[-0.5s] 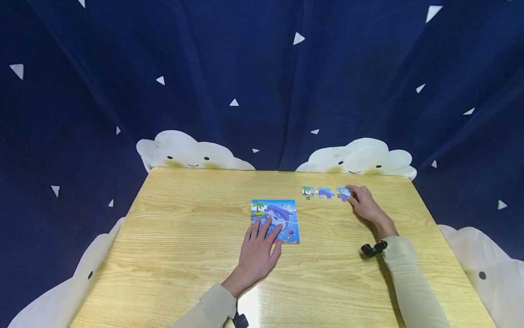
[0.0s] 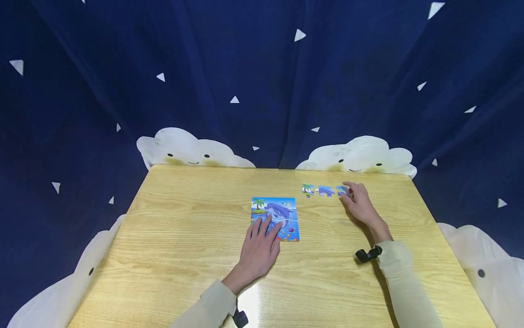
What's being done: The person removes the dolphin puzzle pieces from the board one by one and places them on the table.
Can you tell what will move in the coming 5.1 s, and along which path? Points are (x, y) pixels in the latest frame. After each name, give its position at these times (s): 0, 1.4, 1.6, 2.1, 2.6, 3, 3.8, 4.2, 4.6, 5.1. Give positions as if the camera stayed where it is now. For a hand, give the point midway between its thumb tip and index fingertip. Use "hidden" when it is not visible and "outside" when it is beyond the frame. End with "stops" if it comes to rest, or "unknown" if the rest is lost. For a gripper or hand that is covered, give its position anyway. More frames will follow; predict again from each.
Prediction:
left hand: (282, 231) (276, 237) (275, 240) (275, 239) (277, 240) (280, 241) stops
right hand: (344, 189) (268, 215) stops

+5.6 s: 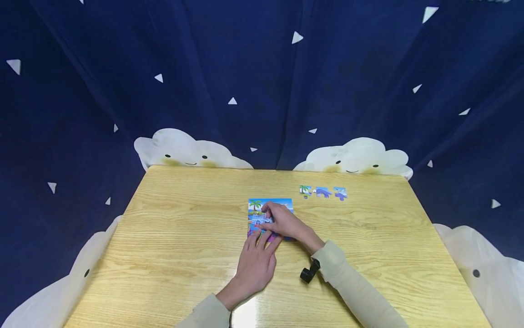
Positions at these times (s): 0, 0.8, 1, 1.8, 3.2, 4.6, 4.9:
puzzle piece with shoreline and water: (259, 219) (262, 219) (266, 217) (288, 214) (307, 207) stops
right hand: (262, 218) (266, 217) (268, 217) (291, 214) (311, 208) (277, 215) (276, 217)

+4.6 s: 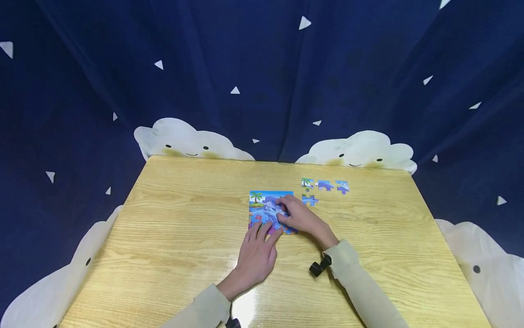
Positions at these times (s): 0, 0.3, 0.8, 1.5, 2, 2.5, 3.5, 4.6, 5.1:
puzzle piece with dolphin belly: (272, 211) (274, 209) (273, 208) (274, 210) (273, 209) (273, 210) (287, 203) (326, 201) (327, 201)
right hand: (278, 209) (278, 211) (277, 210) (277, 212) (277, 208) (277, 207) (292, 203) (331, 200) (333, 200)

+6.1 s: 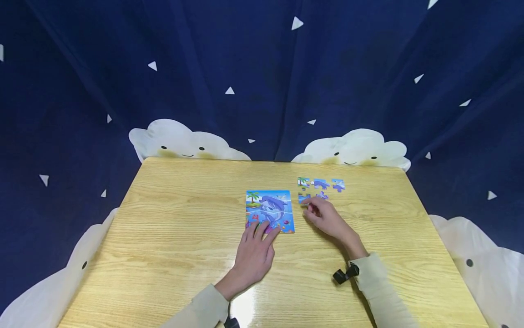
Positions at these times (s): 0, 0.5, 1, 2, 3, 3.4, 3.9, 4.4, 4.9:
right hand: (305, 208) (288, 209) (286, 209) (287, 210) (284, 213) (285, 212) (286, 210) (287, 212) (288, 216)

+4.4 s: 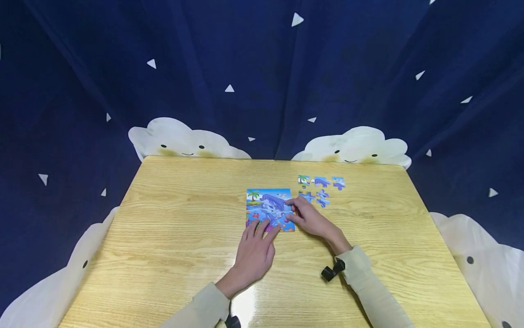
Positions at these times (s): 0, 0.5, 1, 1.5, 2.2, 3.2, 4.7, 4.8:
puzzle piece with blue waves: (285, 210) (286, 212) (287, 211) (313, 203) (339, 198) stops
right hand: (287, 210) (288, 214) (296, 212) (319, 204) (346, 199) (348, 199) (285, 217) (282, 218)

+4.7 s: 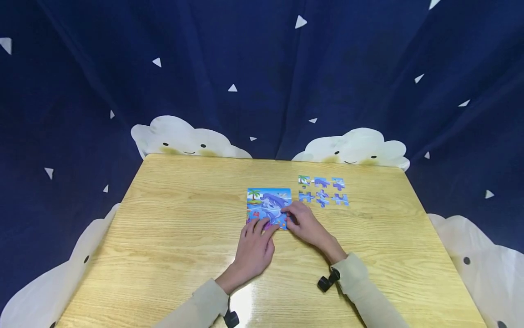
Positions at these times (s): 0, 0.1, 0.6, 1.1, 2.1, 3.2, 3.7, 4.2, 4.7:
puzzle piece with green coral: hidden hidden (255, 221) (255, 221) (255, 219) (255, 221) (259, 219) (273, 218) (291, 216)
left hand: (277, 231) (276, 232) (259, 216) stops
right hand: (285, 216) (282, 217) (270, 217) (262, 220) (262, 222) (261, 224) (266, 224) (280, 221) (297, 218)

